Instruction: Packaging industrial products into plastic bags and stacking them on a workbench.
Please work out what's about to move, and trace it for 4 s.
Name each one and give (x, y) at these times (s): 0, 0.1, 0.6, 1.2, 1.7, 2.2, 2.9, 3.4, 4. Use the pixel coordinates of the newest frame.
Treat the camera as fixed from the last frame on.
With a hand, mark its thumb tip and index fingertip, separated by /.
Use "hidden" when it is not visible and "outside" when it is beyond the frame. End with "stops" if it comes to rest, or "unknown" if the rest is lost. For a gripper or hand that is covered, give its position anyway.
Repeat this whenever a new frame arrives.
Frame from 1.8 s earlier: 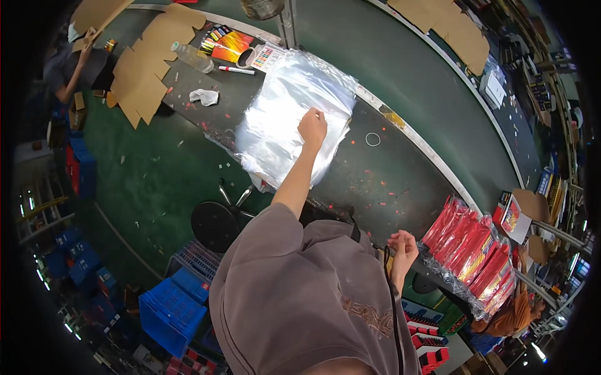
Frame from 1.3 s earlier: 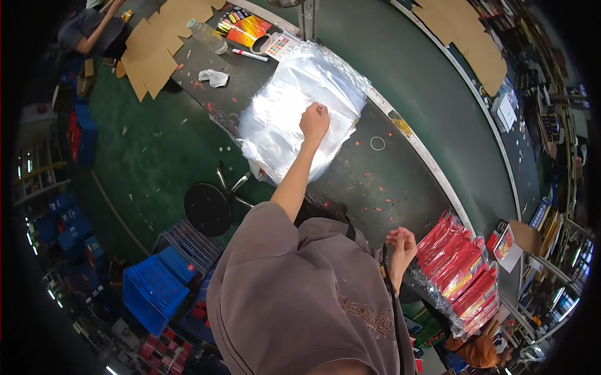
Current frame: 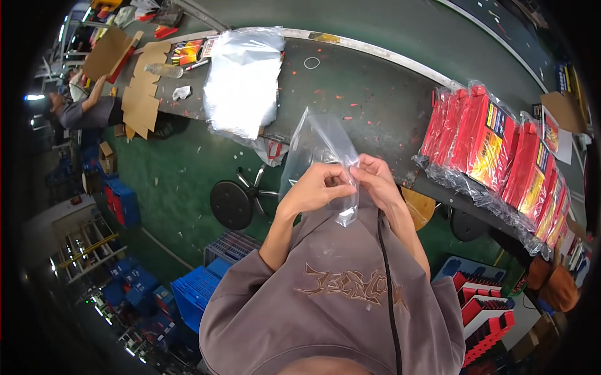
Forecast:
clear plastic bag: (321, 155) (329, 153) (372, 145) (373, 165) (347, 174) (327, 176) (322, 209) (339, 168) (367, 167)
left hand: (350, 190)/(347, 188) (354, 191)/(347, 190) (320, 145)/(339, 150) (324, 157)/(327, 159) (301, 144)/(306, 148) (327, 178)/(326, 181) (301, 216)/(308, 217) (241, 186)/(262, 186) (313, 163)/(317, 169)
right hand: (354, 170)/(348, 166) (364, 168)/(362, 164) (416, 156)/(397, 131) (410, 165)/(403, 152) (407, 165)/(394, 157) (352, 172)/(344, 163) (338, 193)/(340, 190) (386, 152)/(384, 156) (404, 162)/(401, 164)

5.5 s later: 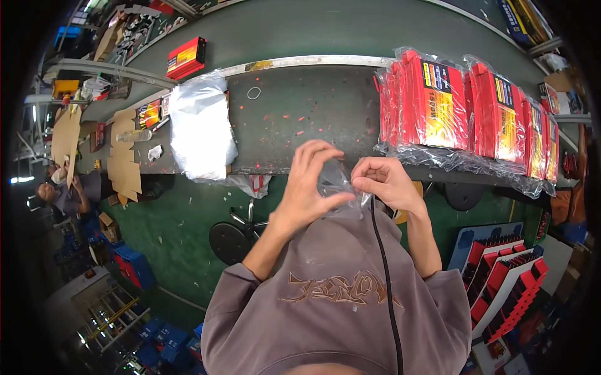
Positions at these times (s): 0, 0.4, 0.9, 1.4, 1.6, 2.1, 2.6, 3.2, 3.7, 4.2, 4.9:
clear plastic bag: (340, 187) (341, 187) (316, 184) (321, 260) (339, 212) (334, 194) (293, 112) (277, 85) (252, 44) (269, 16) (308, 39)
red power inverter: (187, 58) (187, 58) (187, 58) (187, 58) (187, 58) (187, 58) (187, 58) (187, 58) (187, 58) (300, 22) (304, 26)
left hand: (352, 179)/(336, 162) (330, 174)/(338, 167) (301, 189)/(298, 190) (227, 196)/(258, 200) (177, 221)/(200, 211) (204, 98)/(204, 163) (181, 82)/(194, 51) (253, 86)/(263, 87) (237, 59)/(241, 52) (239, 10)/(243, 19) (264, 22)/(273, 26)
right hand: (356, 183)/(356, 182) (372, 164)/(372, 162) (342, 187)/(344, 171) (464, 199)/(440, 201) (464, 95)/(459, 112) (474, 141)/(478, 143) (413, 42)/(386, 23) (281, 45)/(283, 52) (239, 20)/(243, 22) outside/(307, 2) (340, 29)/(335, 30)

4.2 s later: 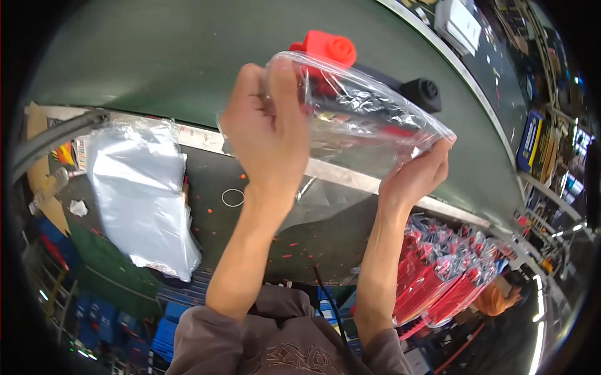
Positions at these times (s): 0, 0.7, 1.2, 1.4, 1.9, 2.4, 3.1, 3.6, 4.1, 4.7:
clear plastic bag: (352, 136) (369, 183) (389, 192) (397, 195) (419, 194) (400, 196) (392, 185) (404, 178) (412, 194) (417, 190)
red power inverter: (362, 98) (377, 155) (396, 164) (400, 171) (414, 177) (387, 174) (371, 159) (394, 162) (402, 176) (423, 176)
left hand: (284, 60)/(283, 103) (324, 119)/(331, 132) (358, 137)/(362, 145) (371, 161)/(372, 166) (387, 144)/(387, 157) (381, 125)/(372, 146) (357, 107)/(348, 136) (385, 97)/(373, 119) (416, 98)/(397, 124) (402, 129)/(400, 131)
right hand: (446, 139)/(425, 132) (409, 162)/(402, 158) (433, 180)/(430, 173) (433, 185)/(430, 177) (449, 179)/(444, 172) (436, 182)/(434, 171) (443, 153)/(437, 146) (437, 161)/(437, 166) (447, 163)/(433, 163) (455, 166)/(448, 173)

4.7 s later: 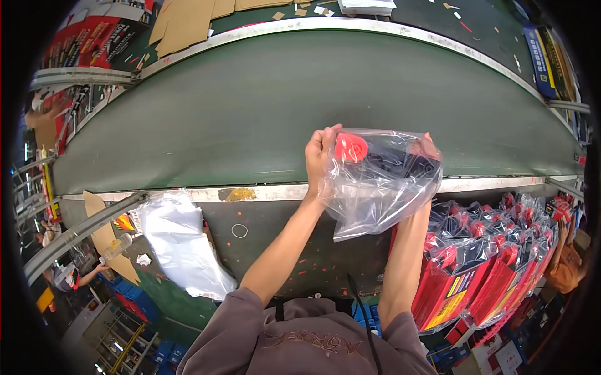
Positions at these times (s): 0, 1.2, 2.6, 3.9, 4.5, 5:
clear plastic bag: (380, 178) (345, 151) (309, 280) (293, 295) (299, 300) (309, 315)
red power inverter: (385, 161) (345, 151) (309, 277) (293, 294) (299, 299) (309, 315)
left hand: (327, 130)/(337, 130) (280, 131)/(279, 147) (286, 291)/(295, 281) (268, 292)/(285, 293) (271, 295)/(292, 293) (287, 315)/(303, 303)
right hand: (424, 133)/(419, 145) (359, 160)/(371, 148) (342, 276)/(332, 272) outside outside outside

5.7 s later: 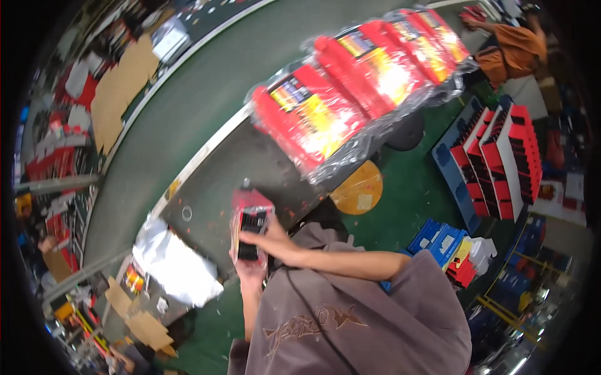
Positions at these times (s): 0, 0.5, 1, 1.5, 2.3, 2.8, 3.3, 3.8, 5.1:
clear plastic bag: (251, 228) (261, 215) (277, 198) (270, 192) (274, 162) (315, 109) (324, 112) (314, 112) (293, 114)
red power inverter: (251, 228) (261, 215) (275, 198) (268, 192) (270, 159) (314, 107) (325, 108) (315, 108) (292, 112)
left hand: (235, 243)/(245, 231) (254, 233)/(268, 225) (297, 292)/(295, 291) (289, 268)/(288, 267) (256, 238)/(258, 237) (274, 211)/(275, 207) (282, 98)/(252, 88) (270, 83)/(264, 78) (268, 115)/(291, 103)
right hand: (245, 234)/(257, 212) (265, 217)/(287, 206) (285, 202)/(291, 187) (278, 197)/(280, 187) (322, 177)/(320, 156) (356, 128)/(354, 119) (366, 149)/(368, 138) (347, 128)/(350, 118) (356, 125)/(334, 118)

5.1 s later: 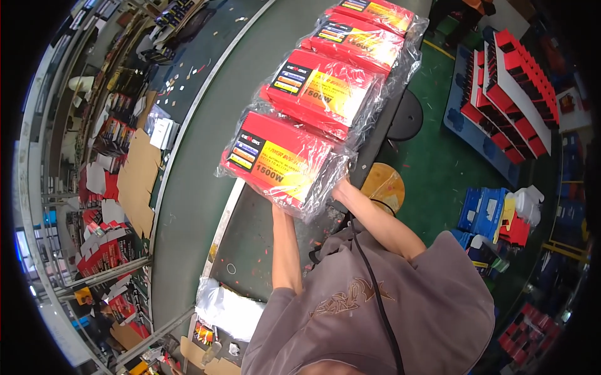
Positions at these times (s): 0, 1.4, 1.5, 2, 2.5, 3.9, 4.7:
clear plastic bag: (280, 161) (288, 151) (282, 153) (285, 150) (283, 156) (277, 163) (277, 163)
red power inverter: (278, 159) (285, 148) (280, 151) (283, 150) (281, 155) (274, 163) (274, 163)
left hand: (255, 175)/(270, 155) (269, 167)/(254, 168) (272, 166)/(255, 170) (270, 167)/(258, 166) (268, 170)/(259, 166) (258, 178)/(263, 171) (231, 176)/(242, 154)
right hand: (335, 148)/(313, 150) (335, 77)/(340, 59) (320, 93)/(318, 75) (279, 129)/(281, 104) (275, 136)/(273, 115) (406, 194)/(410, 186) (335, 84)/(336, 65)

